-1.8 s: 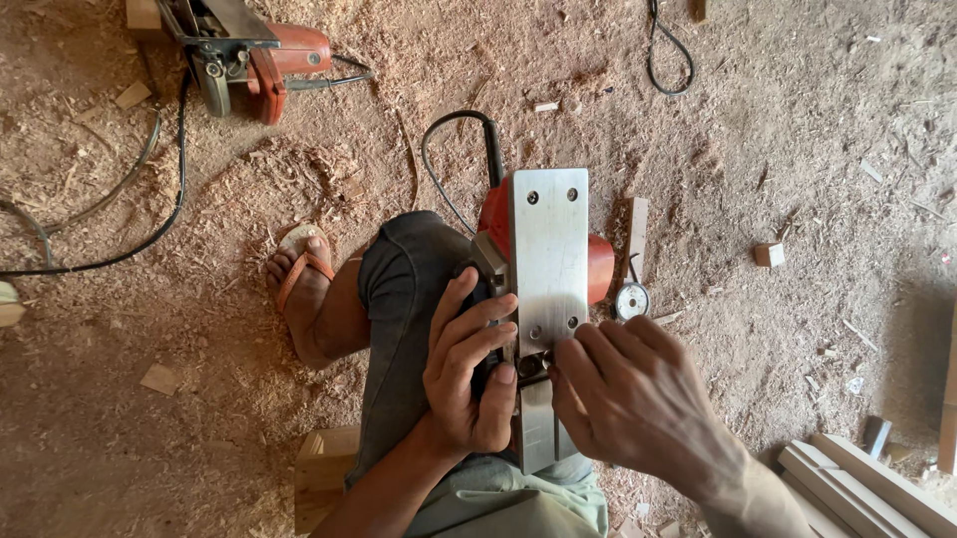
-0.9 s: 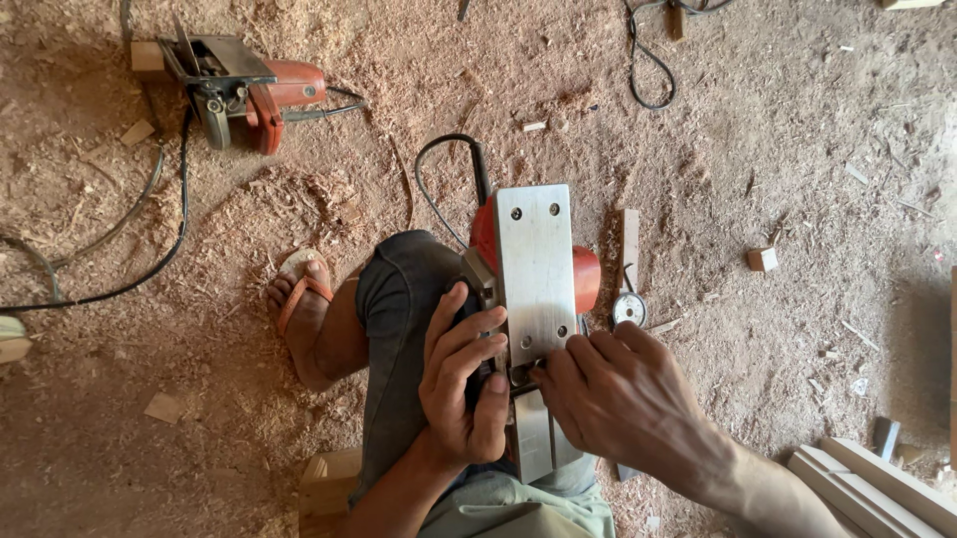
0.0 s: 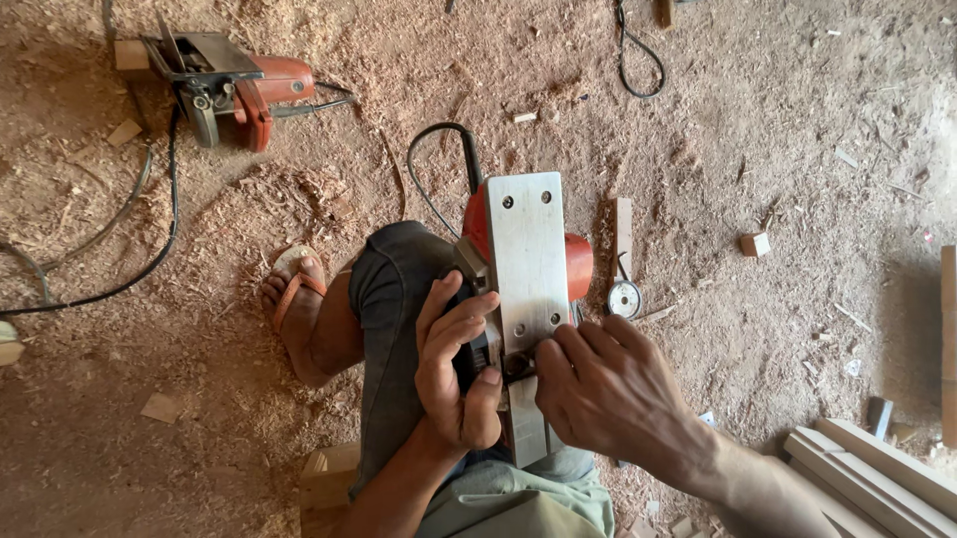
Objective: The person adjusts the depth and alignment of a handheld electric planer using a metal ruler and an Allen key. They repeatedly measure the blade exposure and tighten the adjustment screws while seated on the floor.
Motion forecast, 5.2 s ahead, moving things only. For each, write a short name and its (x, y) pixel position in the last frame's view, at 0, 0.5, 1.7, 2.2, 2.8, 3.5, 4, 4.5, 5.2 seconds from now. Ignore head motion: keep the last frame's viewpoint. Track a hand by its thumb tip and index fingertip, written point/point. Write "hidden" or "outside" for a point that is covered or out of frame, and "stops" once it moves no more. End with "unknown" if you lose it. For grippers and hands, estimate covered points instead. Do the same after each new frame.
left hand: (481, 365)/(478, 321) (483, 363)/(477, 323) (482, 355)/(485, 328) (481, 356)/(487, 335) stops
right hand: (541, 364)/(563, 370) (546, 362)/(553, 350) (539, 352)/(553, 349) (543, 355)/(553, 349) (543, 352)/(553, 348) (548, 355)/(540, 342) (547, 361)/(541, 345) (536, 366)/(547, 349) (551, 360)/(545, 341)

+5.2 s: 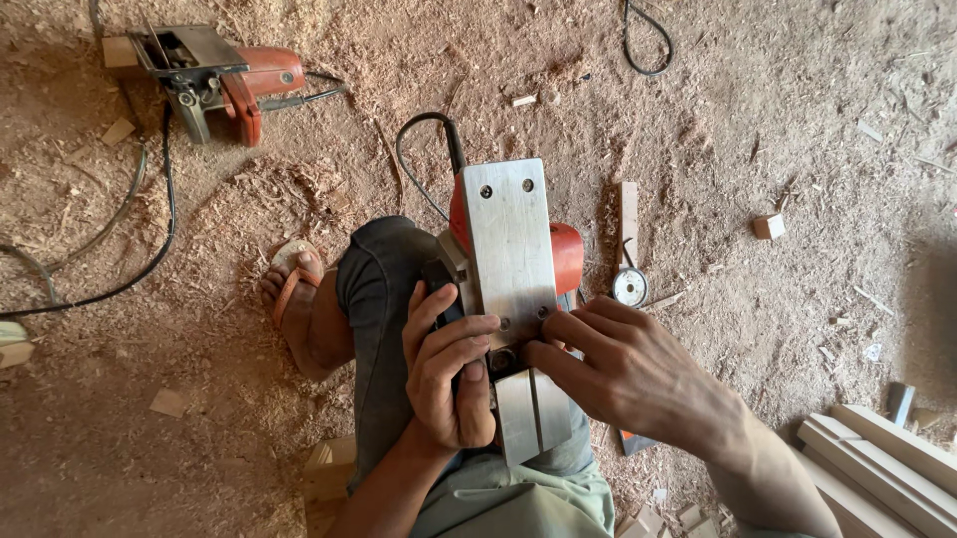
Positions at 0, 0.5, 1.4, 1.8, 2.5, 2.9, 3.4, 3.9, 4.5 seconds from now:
red electric hand planer: (514, 296) (512, 295) (515, 301) (513, 300) (510, 300) (516, 289) (529, 281) (528, 268) (504, 297)
left hand: (468, 362)/(482, 343) (461, 349)/(467, 338) (463, 361)/(469, 345) (461, 359)/(467, 344) (456, 362)/(460, 337) (453, 362)/(459, 344) (462, 364)/(468, 348) (463, 350)/(472, 341) (456, 356)/(465, 343)
right hand: (546, 365)/(539, 346) (551, 366)/(538, 343) (546, 369)/(538, 351) (539, 367)/(536, 349) (549, 370)/(537, 340) (554, 339)/(546, 322) (559, 319)/(561, 299) (562, 316)/(552, 296) (544, 343)/(540, 325)

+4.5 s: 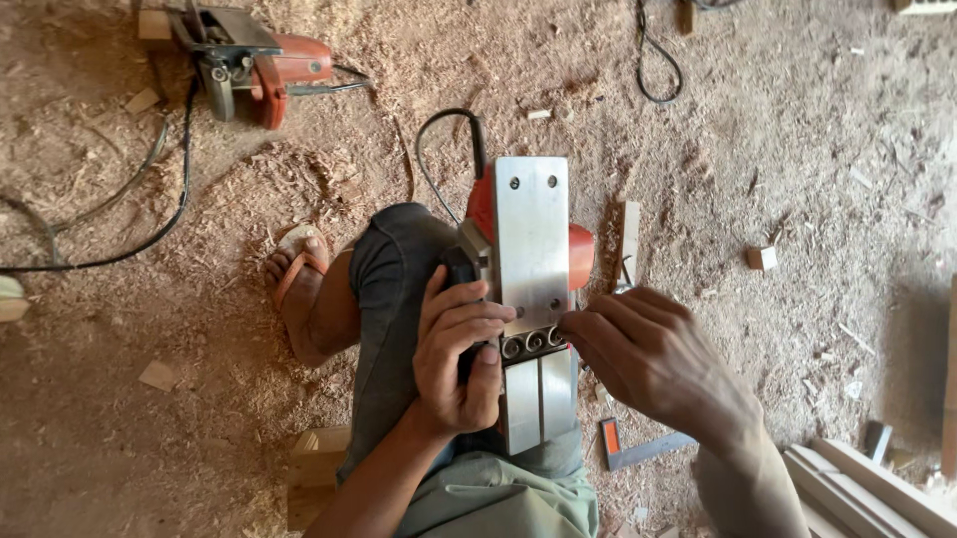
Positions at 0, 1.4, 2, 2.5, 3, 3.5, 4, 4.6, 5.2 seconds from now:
red electric hand planer: (532, 291) (516, 243) (513, 238) (509, 239) (508, 238) (507, 252) (535, 278) (552, 284) (559, 282)
steel try square ruler with orange handle: (646, 450) (646, 450) (646, 450) (646, 450) (646, 450) (646, 450) (646, 450) (741, 381) (790, 354)
left hand: (483, 342)/(494, 329) (450, 226)/(449, 224) (452, 244)/(447, 227) (448, 246)/(448, 224) (447, 246)/(447, 225) (457, 291)/(445, 255) (506, 366)/(487, 359) (512, 348)/(512, 348) (520, 334)/(519, 339)
right hand: (565, 341)/(563, 322) (565, 192)/(533, 192) (560, 194)/(537, 188) (558, 198)/(538, 190) (558, 198)/(537, 188) (549, 202)/(531, 183) (616, 369)/(617, 373) (605, 425)/(628, 417) (773, 369)/(787, 375)

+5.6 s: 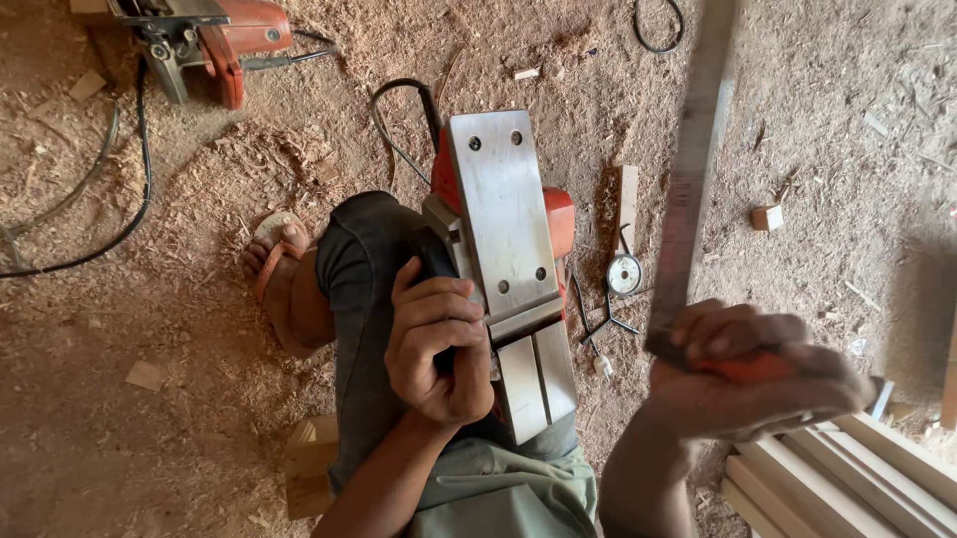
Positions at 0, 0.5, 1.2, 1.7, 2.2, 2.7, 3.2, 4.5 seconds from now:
red electric hand planer: (508, 269) (489, 269) (496, 270) stops
steel try square ruler with orange handle: (683, 224) (528, 210) (541, 212) (540, 210) (538, 213) (526, 229) (448, 254) (532, 235)
left hand: (472, 321)/(469, 334) (459, 309)/(457, 341) (453, 326)/(461, 348) (456, 321)/(458, 350) (454, 324)/(457, 351) (458, 324)/(456, 344) (465, 332)/(452, 342) (453, 318)/(447, 331)
right hand: (839, 403)/(794, 349) (735, 405)/(670, 349) (735, 409)/(675, 352) (733, 413)/(676, 350) (717, 402)/(670, 354) (707, 414)/(660, 365) (666, 447)/(607, 390) (720, 418)/(676, 370)

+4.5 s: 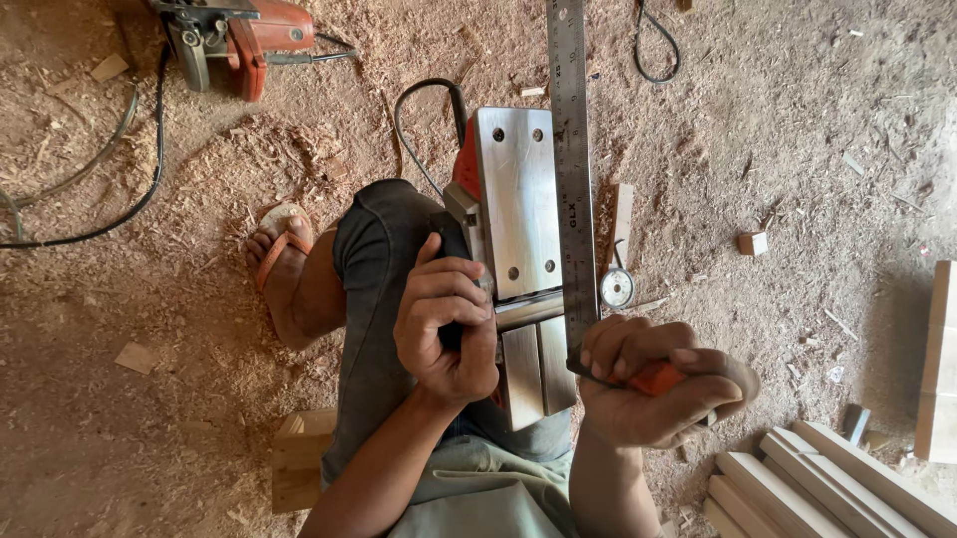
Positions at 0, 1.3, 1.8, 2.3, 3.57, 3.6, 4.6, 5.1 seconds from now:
steel try square ruler with orange handle: (574, 215) (566, 214) (517, 225) (513, 222) (573, 210) (574, 210) (512, 220) (507, 220)
right hand: (725, 401)/(685, 357) (712, 389)/(682, 350) (672, 415)/(629, 369) (654, 411)/(622, 371) (720, 371)/(685, 351) (722, 371)/(685, 352) (653, 405)/(621, 369) (646, 396)/(620, 369)

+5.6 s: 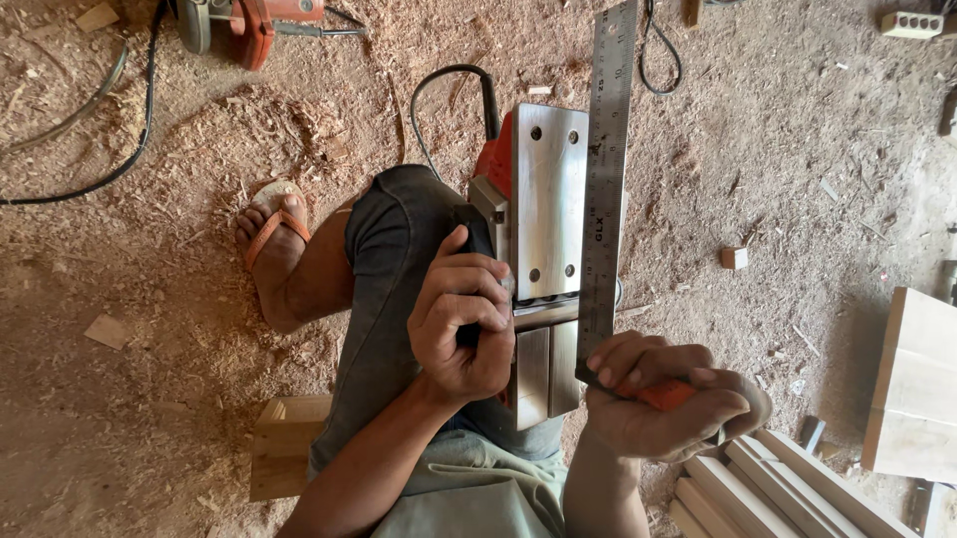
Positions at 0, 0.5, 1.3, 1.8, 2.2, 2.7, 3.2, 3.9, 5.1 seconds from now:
steel try square ruler with orange handle: (601, 230) (599, 225) (598, 227) (595, 233) (538, 233) (537, 228) (549, 228) (596, 228) hidden
left hand: (495, 300)/(494, 319) (495, 302)/(497, 317) (492, 304)/(495, 316) (488, 303)/(490, 317) (492, 307)/(488, 316) (494, 305)/(489, 314) (496, 304)/(490, 312) (498, 297)/(494, 312) (453, 234)/(457, 210)
right hand: (740, 411)/(703, 380) (733, 398)/(699, 369) (721, 395)/(692, 374) (717, 408)/(693, 380) (671, 423)/(641, 387) (661, 412)/(637, 385) (683, 419)/(659, 385) (717, 396)/(693, 370) (608, 198)/(594, 187)

